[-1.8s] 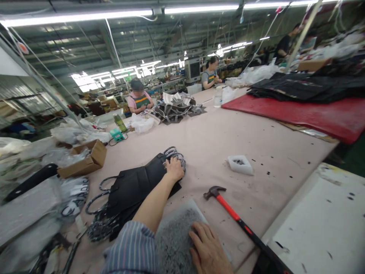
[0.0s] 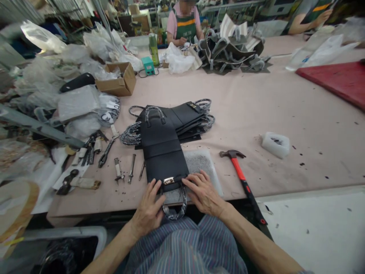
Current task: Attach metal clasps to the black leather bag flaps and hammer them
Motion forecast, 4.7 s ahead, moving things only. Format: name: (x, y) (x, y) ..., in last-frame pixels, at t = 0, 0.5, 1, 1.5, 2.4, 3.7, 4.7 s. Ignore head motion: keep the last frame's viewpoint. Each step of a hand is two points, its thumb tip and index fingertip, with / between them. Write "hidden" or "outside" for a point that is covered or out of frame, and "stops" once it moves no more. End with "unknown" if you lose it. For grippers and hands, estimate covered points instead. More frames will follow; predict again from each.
metal punch with crossbar: (118, 170) (118, 170) (118, 170) (118, 170) (116, 163) (131, 175) (141, 186)
left hand: (160, 206)/(166, 199) (167, 196)/(168, 189) (176, 204)/(175, 184) (139, 178)/(142, 176) (131, 165)/(130, 168) (141, 176)/(140, 173) (151, 185)/(150, 183)
right hand: (191, 194)/(182, 183) (187, 188)/(179, 178) (191, 183)/(184, 176) stops

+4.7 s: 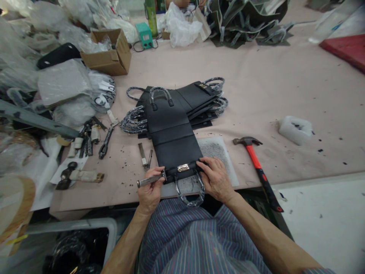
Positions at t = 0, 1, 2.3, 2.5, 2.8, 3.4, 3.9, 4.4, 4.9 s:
red and black claw hammer: (259, 169) (259, 169) (259, 169) (259, 169) (255, 160) (252, 148) (259, 173) (248, 158) (249, 168)
metal punch with crossbar: (151, 180) (154, 180) (164, 172) (161, 172) (164, 172) (167, 171) (166, 173) (166, 172) (146, 161)
left hand: (162, 178)/(161, 176) (163, 178)/(163, 176) (168, 172)/(168, 171) (167, 172)/(168, 171) (167, 173)/(169, 171) (168, 173)/(170, 170) (168, 174)/(170, 170) (168, 173)/(170, 169) (156, 166)/(158, 164)
right hand: (203, 172)/(196, 164) (203, 172)/(196, 163) (203, 172)/(196, 164) (211, 171)/(205, 162) (249, 163)/(252, 156) (242, 168)/(236, 172) (232, 194)/(225, 195) (245, 158)/(243, 163) (203, 170)/(199, 158)

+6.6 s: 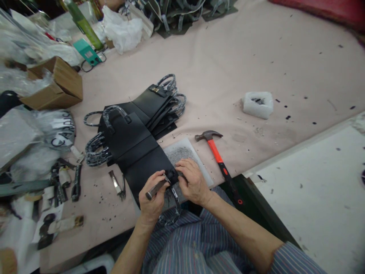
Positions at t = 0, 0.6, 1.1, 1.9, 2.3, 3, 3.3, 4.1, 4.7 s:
red and black claw hammer: (220, 162) (220, 162) (220, 162) (218, 162) (220, 168) (201, 211) (223, 156) stops
metal punch with crossbar: (157, 188) (158, 192) (160, 185) (163, 178) (162, 179) (165, 176) (164, 179) (92, 186) (96, 210)
left hand: (165, 182)/(166, 179) (165, 184)/(166, 181) (166, 180)/(167, 178) (167, 179)/(169, 175) (166, 180)/(169, 175) (167, 179)/(170, 174) (167, 179)/(170, 174) (107, 183)/(112, 187) (141, 201)/(143, 196)
right hand: (183, 178)/(174, 172) (185, 175)/(176, 169) (183, 174)/(176, 170) (216, 168)/(216, 161) (214, 166)/(217, 173) (226, 228)/(225, 220) (224, 161)/(228, 169) (177, 184)/(170, 171) (173, 181)/(167, 177)

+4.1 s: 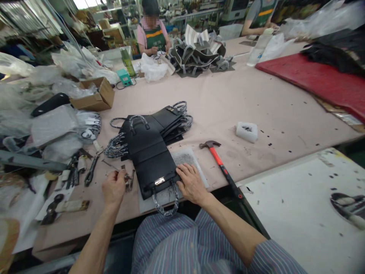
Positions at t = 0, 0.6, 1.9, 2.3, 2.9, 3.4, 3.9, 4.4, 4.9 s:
metal punch with crossbar: (114, 168) (110, 188) stops
flat metal pronged punch: (125, 174) (125, 174) (125, 174) (125, 174) (125, 174) (125, 174) (118, 174) (139, 180) (142, 185)
left hand: (124, 169)/(125, 175) (148, 189)/(150, 186) (144, 198)/(153, 196) (145, 196)/(154, 193) (131, 193)/(136, 187) (126, 178)/(123, 182) (125, 175)/(123, 177) (148, 180)/(146, 178) (150, 182)/(149, 181)
right hand: (179, 182)/(175, 170) (176, 178)/(171, 174) (180, 179)/(176, 186) (177, 183)/(168, 184) (179, 182)/(168, 174) (178, 179)/(172, 174) stops

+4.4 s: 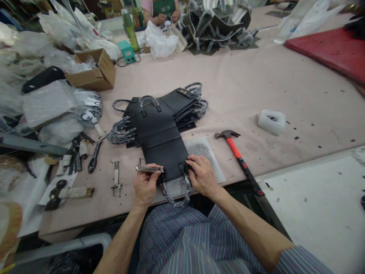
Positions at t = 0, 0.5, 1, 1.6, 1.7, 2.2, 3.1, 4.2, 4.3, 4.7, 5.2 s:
red and black claw hammer: (239, 158) (239, 158) (239, 158) (239, 158) (239, 158) (239, 158) (217, 151) (230, 157) stops
flat metal pronged punch: (148, 170) (152, 175) (152, 175) (157, 169) (159, 167) (162, 165) (165, 165) (162, 166) (155, 165) (148, 173) (158, 171)
left hand: (159, 170)/(156, 168) (161, 173)/(160, 171) (161, 174)/(160, 171) (165, 170)/(166, 169) (166, 169)/(167, 169) (167, 170)/(169, 168) (167, 171)/(169, 171) (167, 170)/(169, 168) (165, 168)/(167, 166) (160, 171)/(160, 169) (167, 170)/(168, 168)
right hand: (191, 170)/(185, 163) (191, 170)/(185, 163) (191, 169)/(184, 163) (191, 169)/(184, 163) (191, 170)/(184, 163) (237, 166)/(240, 163) (221, 171)/(233, 177) (191, 169)/(185, 160) stops

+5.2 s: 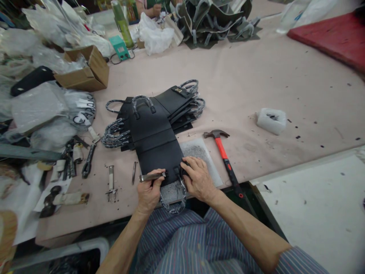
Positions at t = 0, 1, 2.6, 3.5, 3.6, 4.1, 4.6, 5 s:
flat metal pronged punch: (152, 177) (161, 173) (161, 172) (114, 169) (117, 167) (118, 170) stops
thin metal hole punch: (134, 172) (134, 172) (134, 172) (134, 172) (134, 172) (135, 168) (140, 163) (155, 170)
left hand: (162, 176)/(162, 173) (166, 175)/(168, 172) (167, 175)/(168, 172) (123, 172)/(124, 174) (123, 172)/(123, 176) (135, 171)/(133, 173) (140, 162)/(141, 164) (155, 170)/(157, 171)
right hand: (186, 176)/(180, 166) (226, 168)/(227, 164) (224, 162)/(223, 156) (180, 176)/(175, 169) stops

